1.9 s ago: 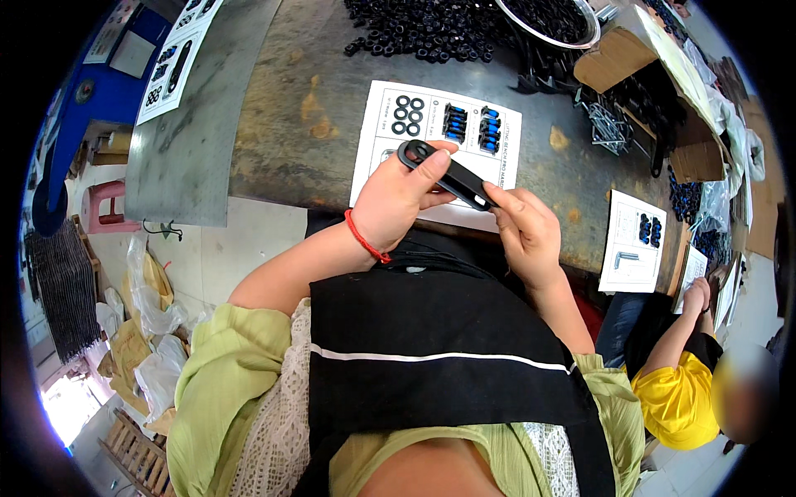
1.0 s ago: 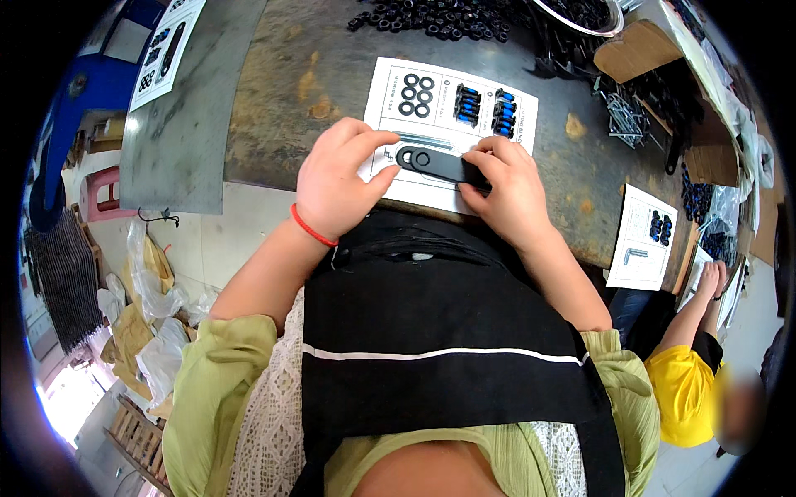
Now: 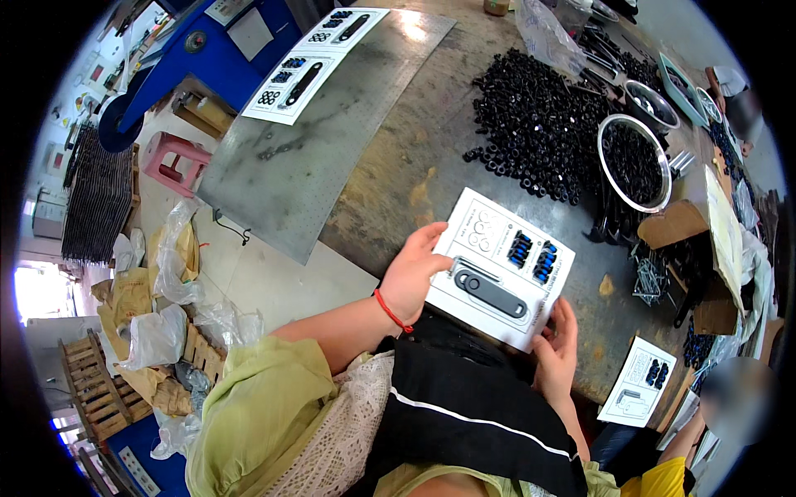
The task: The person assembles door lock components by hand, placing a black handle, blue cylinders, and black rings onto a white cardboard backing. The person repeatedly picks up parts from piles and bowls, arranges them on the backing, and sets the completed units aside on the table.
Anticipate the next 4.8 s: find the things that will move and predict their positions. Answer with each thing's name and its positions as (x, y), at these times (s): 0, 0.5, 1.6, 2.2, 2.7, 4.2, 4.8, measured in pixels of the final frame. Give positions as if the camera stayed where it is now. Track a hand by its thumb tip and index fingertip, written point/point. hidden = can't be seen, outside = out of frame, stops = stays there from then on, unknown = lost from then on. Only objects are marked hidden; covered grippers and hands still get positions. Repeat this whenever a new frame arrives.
white cardboard backing card: (500, 268) (415, 219) (408, 74) (412, 46) (407, 46) (394, 38) (394, 38)
pair of flat black handle plates: (490, 293) (405, 240) (420, 73) (426, 39) (421, 36) (411, 36) (411, 36)
white cardboard backing card: (637, 383) (637, 383) (637, 383) (637, 383) (637, 383) (637, 383) (619, 374)
left hand: (447, 260)/(449, 227) (343, 212)/(357, 192) (364, 86)/(364, 81) (397, 65)/(389, 57) (401, 70)/(383, 58) (385, 69)/(363, 52) (570, 397)/(614, 376)
right hand: (533, 340)/(559, 298) (488, 274)/(494, 231) (456, 53)/(455, 42) (431, 18)/(434, 16) (420, 14)/(428, 16) (532, 100)/(534, 71) (647, 407)/(646, 407)

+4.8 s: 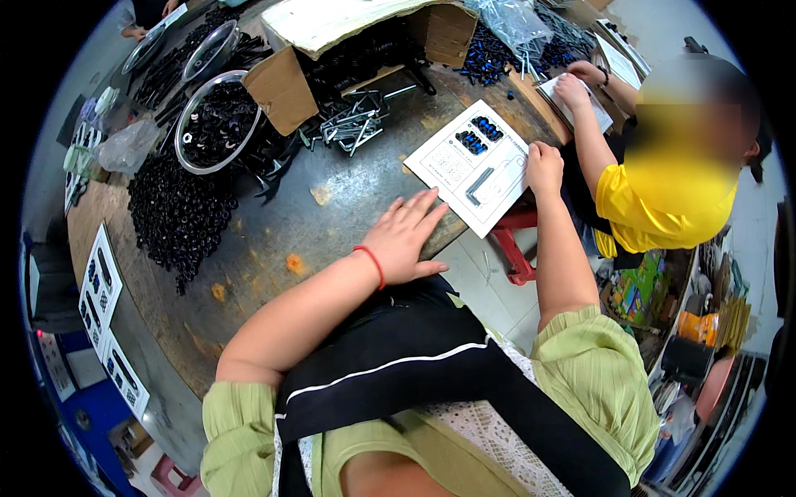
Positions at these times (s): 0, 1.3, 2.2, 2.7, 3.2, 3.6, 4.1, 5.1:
white cardboard backing card: (473, 168) (295, 290) stops
left hand: (436, 267)/(438, 206) (229, 327)/(224, 318) (215, 306)/(213, 304) (254, 290)/(246, 284) (260, 290)/(254, 284) (258, 286)/(254, 285) (251, 289)/(241, 285) (228, 280)/(227, 278)
right hand: (530, 147)/(532, 145) (332, 219)/(334, 213) (211, 134)/(212, 125) (256, 269)/(263, 261) (269, 276)/(272, 268) (265, 274)/(266, 266) (243, 241)/(242, 233) (241, 118)/(244, 119)

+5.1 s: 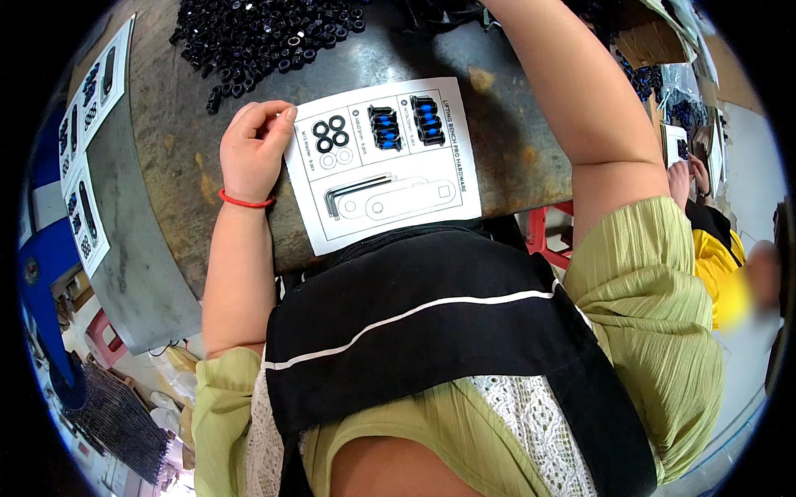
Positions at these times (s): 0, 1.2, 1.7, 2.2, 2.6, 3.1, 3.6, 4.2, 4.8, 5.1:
pair of flat black handle plates: hidden hidden hidden hidden (581, 32) (388, 136) (362, 158) (366, 160) (360, 186) (419, 246)
left hand: (293, 112)/(288, 110) (326, 166)/(318, 160) (325, 176)/(309, 168) (309, 164)/(299, 160) (322, 163)/(319, 154) (378, 139)/(398, 130) (366, 160)/(380, 145) (346, 157)/(374, 157) (385, 173)/(413, 160) (436, 264)/(433, 267)
right hand: outside (359, 165)/(367, 157) (384, 142)/(392, 130) (553, 8)/(556, 8) (605, 60)/(598, 57) (465, 141)/(446, 136) (426, 185)/(412, 195) (432, 180)/(417, 188) (422, 221)/(417, 220) (442, 240)/(409, 226)

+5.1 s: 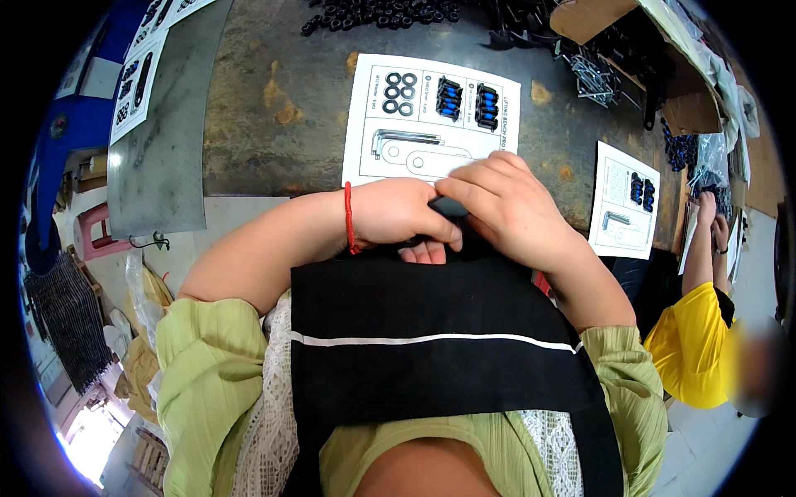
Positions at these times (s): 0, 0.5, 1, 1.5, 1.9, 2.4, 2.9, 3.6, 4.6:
white cardboard backing card: (432, 124) (432, 124) (437, 127) (427, 127) (347, 106) (220, 71) (199, 63) (200, 57) (190, 58)
small bunch of black rings: (400, 86) (400, 86) (397, 90) (389, 95) (301, 84) (187, 85) (179, 88) (175, 85) (166, 85)
pair of black rings: (398, 108) (398, 108) (395, 109) (388, 116) (304, 107) (194, 92) (186, 84) (184, 81) (175, 79)
pair of flat black handle plates: (448, 207) (433, 159) (432, 155) (427, 162) (343, 143) (227, 69) (208, 48) (211, 45) (203, 44)
left hand: (459, 230)/(452, 240) (396, 174)/(391, 157) (387, 167)/(359, 115) (350, 153)/(355, 121) (267, 162)/(283, 120) (179, 143)/(185, 118) (175, 123)/(187, 113) (171, 118)/(142, 123) unknown
right hand: (471, 209)/(448, 178) (461, 182)/(458, 155) (504, 188)/(524, 144) (509, 184)/(517, 144) (463, 144)/(461, 100) (286, 20)/(279, 7) (220, 21)/(221, 6) (250, 70)/(256, 19) (240, 66)/(245, 17)

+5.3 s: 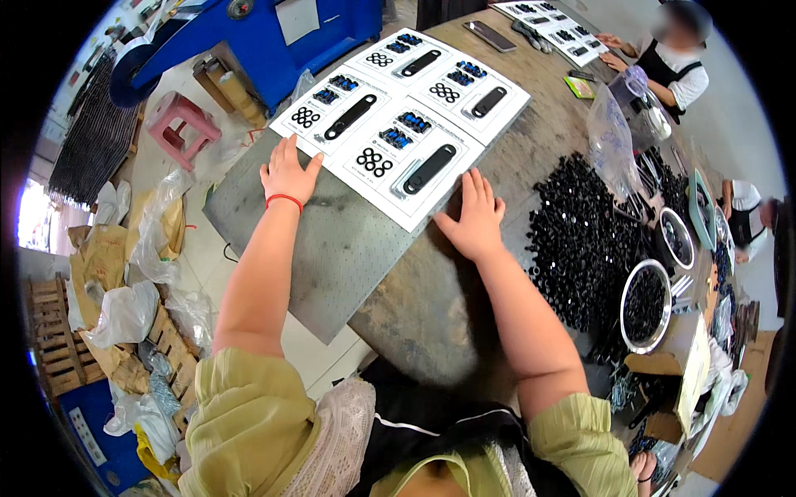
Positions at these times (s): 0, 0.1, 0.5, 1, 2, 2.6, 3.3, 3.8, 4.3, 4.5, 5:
white cardboard backing card: (583, 464) (583, 464) (583, 464) (572, 462) (524, 400) (523, 390) stops
pair of flat black handle plates: hidden hidden hidden hidden hidden hidden (648, 384) (568, 418) (538, 409) (529, 408) (535, 419)
left hand: (316, 156)/(290, 136) (308, 153)/(280, 134) (453, 265)/(477, 222) (516, 479)/(552, 468) (482, 383)/(491, 366) (478, 320)/(482, 307) (481, 319)/(486, 306) (573, 416)/(580, 408) (546, 415)/(556, 401) (536, 413)/(543, 400) (535, 401)/(543, 418)
right hand: (439, 218)/(469, 176) (449, 238)/(474, 194) (569, 387)/(587, 370) (583, 482)/(584, 485) (542, 431)/(541, 432) (634, 366)/(640, 363) (643, 391)/(644, 391) (553, 442)/(562, 445) (515, 440)/(534, 428) (523, 436)/(525, 426) (533, 439)/(535, 431)

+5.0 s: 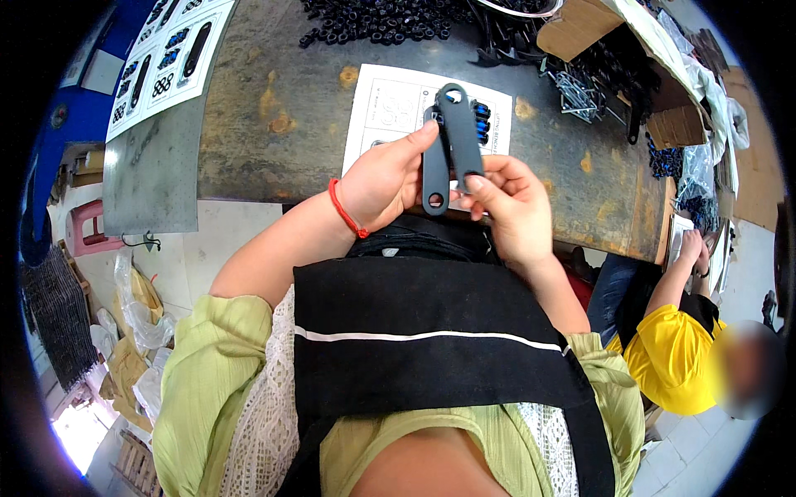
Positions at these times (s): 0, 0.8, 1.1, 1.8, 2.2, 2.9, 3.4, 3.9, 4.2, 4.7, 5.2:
pair of flat black handle plates: (450, 147) (440, 207) (431, 221) (422, 174) (420, 171) (419, 170) (427, 171) stops
small bunch of black rings: hidden hidden hidden hidden hidden hidden hidden hidden hidden outside (399, 93)
left hand: (421, 120)/(467, 143) (449, 212)/(464, 219) (425, 239)/(444, 237) (375, 181)/(381, 131) (378, 179)/(387, 137) (382, 182)/(384, 147) (364, 105)/(357, 89) (362, 104)/(359, 98) (361, 102)/(359, 97) (363, 103)/(360, 95) (380, 97)/(378, 85)
right hand: (474, 177)/(472, 166) (489, 179)/(482, 165) (463, 236)/(445, 185) (452, 192)/(447, 164) (449, 190)/(442, 164) (452, 188)/(446, 163) (503, 3)/outside outside outside outside (417, 89)/(405, 72)

